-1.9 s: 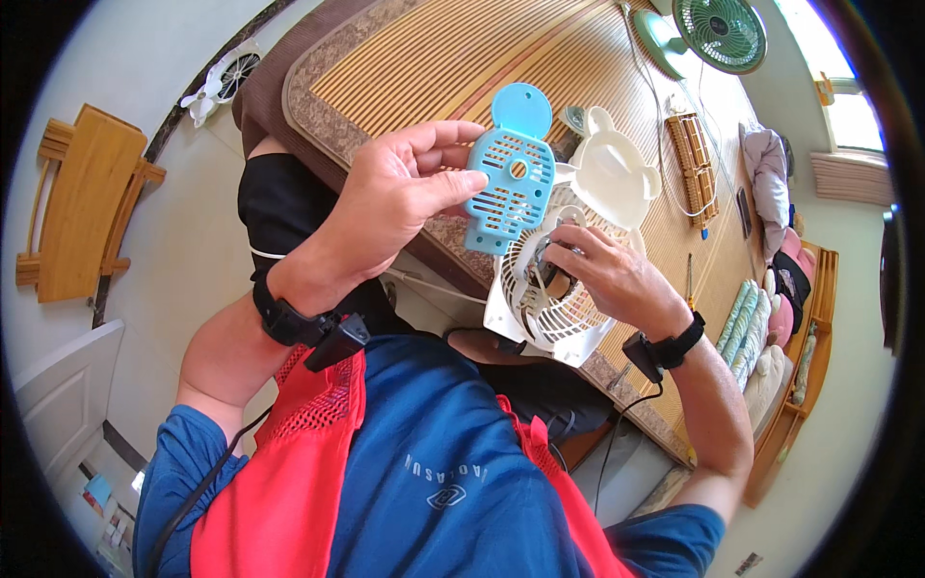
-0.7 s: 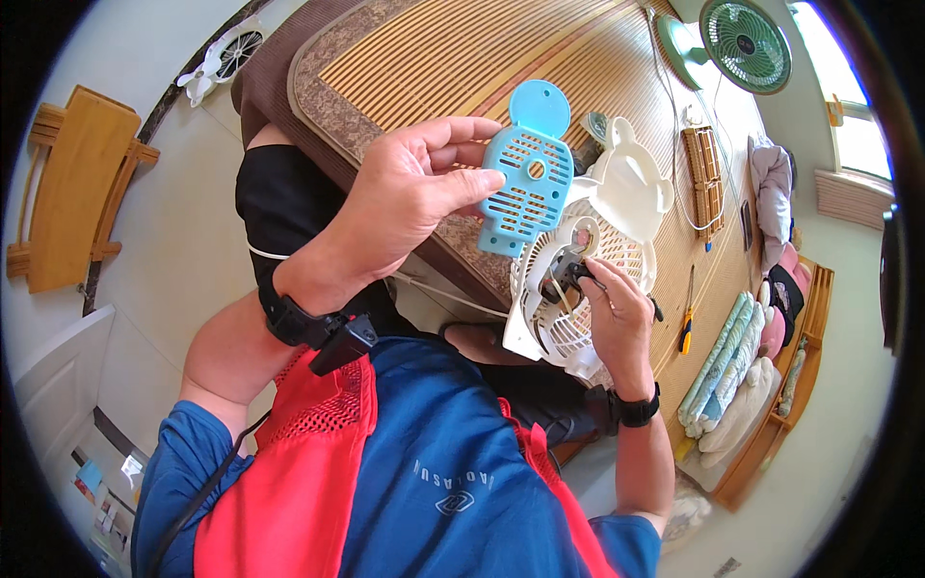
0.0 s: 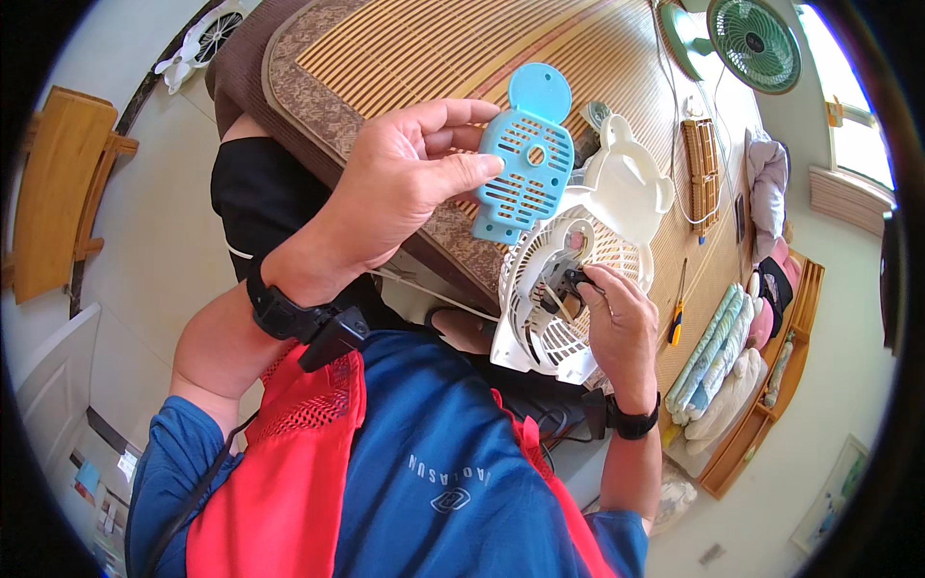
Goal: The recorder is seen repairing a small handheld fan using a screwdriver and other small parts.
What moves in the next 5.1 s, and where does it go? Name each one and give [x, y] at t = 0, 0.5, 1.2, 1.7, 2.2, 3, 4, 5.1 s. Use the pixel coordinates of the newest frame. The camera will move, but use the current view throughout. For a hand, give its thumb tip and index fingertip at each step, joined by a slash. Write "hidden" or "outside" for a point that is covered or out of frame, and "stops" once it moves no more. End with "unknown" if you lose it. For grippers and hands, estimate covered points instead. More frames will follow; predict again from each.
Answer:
blue slotted plastic motor cover: [526, 156] [520, 126] [486, 58] stops
left hand: [494, 160]/[501, 116] [497, 128]/[502, 92] [524, 138]/[547, 102] [540, 255]/[546, 252] [535, 257]/[530, 250] [525, 275]/[519, 273] [503, 294]/[500, 283] [523, 276]/[530, 219]
right hand: [586, 289]/[592, 271] [582, 286]/[586, 269] [591, 295]/[599, 279] [595, 301]/[605, 284] [588, 300]/[598, 283] [592, 288]/[599, 272] [563, 291]/[568, 284] [564, 294]/[571, 279]

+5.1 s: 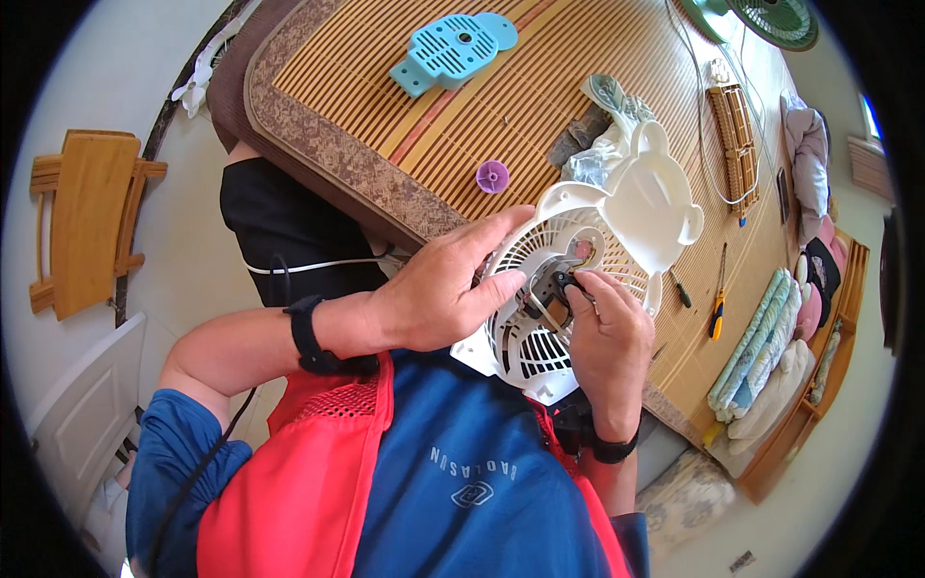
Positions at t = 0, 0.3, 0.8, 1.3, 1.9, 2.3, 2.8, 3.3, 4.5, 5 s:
small metal fan motor: [556, 292] [555, 291] [546, 300] [549, 300] [549, 304] [554, 307] [527, 295] [520, 287] [550, 302] [536, 297]
left hand: [517, 278]/[528, 213] [504, 264]/[520, 202] [508, 261]/[525, 211] [507, 260]/[524, 210] [484, 256]/[496, 192] [516, 320]/[590, 284] [496, 312]/[580, 284] [495, 302]/[561, 275] [506, 326]/[582, 280] [430, 77]/[415, 19]
right hand: [575, 293]/[583, 276] [572, 297]/[581, 281] [569, 306]/[576, 290] [566, 306]/[577, 287] [613, 351]/[644, 333] [586, 338]/[607, 321] [601, 328]/[610, 319] [602, 323]/[606, 324] [598, 311]/[598, 305] [620, 318]/[625, 300]

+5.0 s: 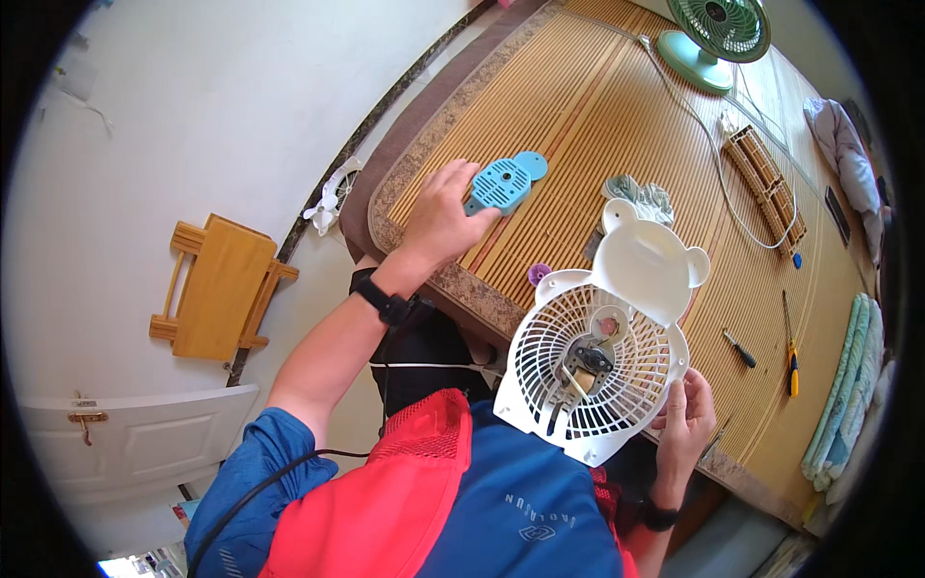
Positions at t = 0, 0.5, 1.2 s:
blue slotted plastic motor cover: [504, 182] [505, 182] [582, 331]
white bear-shaped fan housing: [606, 335] [607, 334] [619, 352]
small metal fan motor: [585, 367] [588, 368] [600, 382]
left hand: [491, 207]/[472, 165] [512, 214]/[482, 155] [580, 375]/[585, 290]
right hand: [672, 383]/[678, 367] [682, 384]/[695, 368] [666, 407]/[676, 401]

